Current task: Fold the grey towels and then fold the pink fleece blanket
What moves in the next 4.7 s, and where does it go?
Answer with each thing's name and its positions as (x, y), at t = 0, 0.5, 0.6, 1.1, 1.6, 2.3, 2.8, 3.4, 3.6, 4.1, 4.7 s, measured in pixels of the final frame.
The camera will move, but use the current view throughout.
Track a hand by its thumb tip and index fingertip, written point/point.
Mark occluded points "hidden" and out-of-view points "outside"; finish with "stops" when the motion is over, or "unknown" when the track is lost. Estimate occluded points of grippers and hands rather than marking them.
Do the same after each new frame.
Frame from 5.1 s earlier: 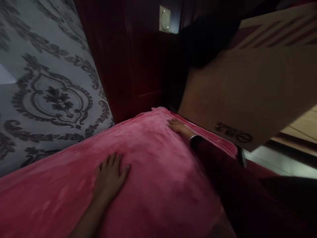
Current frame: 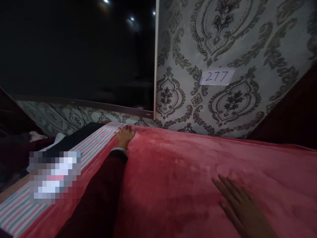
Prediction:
pink fleece blanket: (223, 185) (216, 209) (212, 208) (220, 216) (232, 227) outside outside outside outside outside outside
right hand: (223, 202)/(217, 182) (216, 194)/(210, 176) (216, 194)/(211, 176) (220, 193)/(214, 176) outside outside outside outside outside outside outside

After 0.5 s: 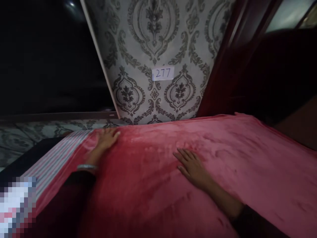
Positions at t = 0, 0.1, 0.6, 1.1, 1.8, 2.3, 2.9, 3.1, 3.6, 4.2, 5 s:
pink fleece blanket: (178, 175) (177, 175) (181, 179) (187, 181) (196, 192) (214, 200) (191, 195) (189, 193) (188, 196) (188, 194) (192, 190)
right hand: (177, 165)/(173, 154) (177, 164)/(173, 154) (178, 163)/(175, 152) (248, 184)/(244, 171) (231, 212)/(221, 189) (226, 212)/(215, 190) (205, 213)/(194, 190) (205, 214)/(194, 190) (207, 215)/(194, 193) (205, 215)/(194, 190) (202, 211)/(193, 189)

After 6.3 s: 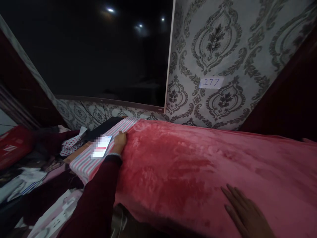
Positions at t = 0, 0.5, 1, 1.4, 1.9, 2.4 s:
right hand: (228, 208)/(222, 190) (226, 207)/(221, 187) (222, 198)/(218, 183) (222, 196)/(218, 180) (271, 210)/(266, 193) (284, 217)/(276, 198)

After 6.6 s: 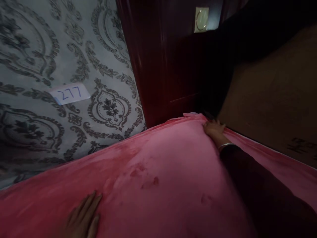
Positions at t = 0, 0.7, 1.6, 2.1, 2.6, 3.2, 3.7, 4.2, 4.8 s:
pink fleece blanket: (139, 185) (138, 233) (137, 214) (141, 203) (123, 229) (125, 227) (122, 220) outside outside
left hand: (92, 216)/(100, 196) (102, 214)/(104, 193) unknown
right hand: (202, 123)/(204, 123) (147, 169)/(147, 157) (153, 171)/(152, 158) (156, 170)/(154, 157) (149, 168)/(149, 157) (149, 168)/(148, 157) unknown

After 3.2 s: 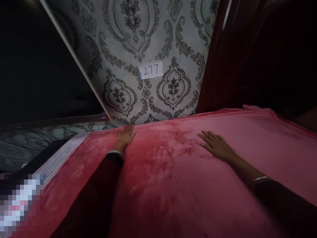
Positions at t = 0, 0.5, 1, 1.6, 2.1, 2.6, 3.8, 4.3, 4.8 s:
pink fleece blanket: (176, 175) (177, 170) (181, 180) (185, 186) (179, 190) (178, 189) (174, 189) (184, 186) (184, 187)
left hand: (137, 133)/(135, 127) (111, 162)/(112, 152) (83, 170)/(74, 167) (145, 185)/(142, 167) (65, 236)/(60, 220) (60, 223)/(52, 213) (146, 168)/(146, 156) (167, 170)/(164, 156) (145, 156)/(143, 146)

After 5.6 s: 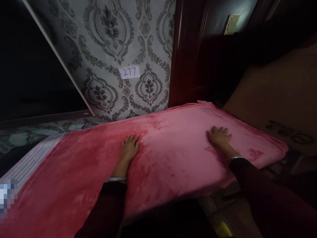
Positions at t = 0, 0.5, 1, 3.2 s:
pink fleece blanket: (156, 159) (156, 157) (154, 159) (156, 142)
left hand: (138, 142)/(138, 136) (158, 152)/(159, 142) (104, 142)/(98, 139) unknown
right hand: (204, 128)/(207, 126) (162, 141)/(161, 135) (162, 141)/(161, 135) (237, 133)/(237, 128)

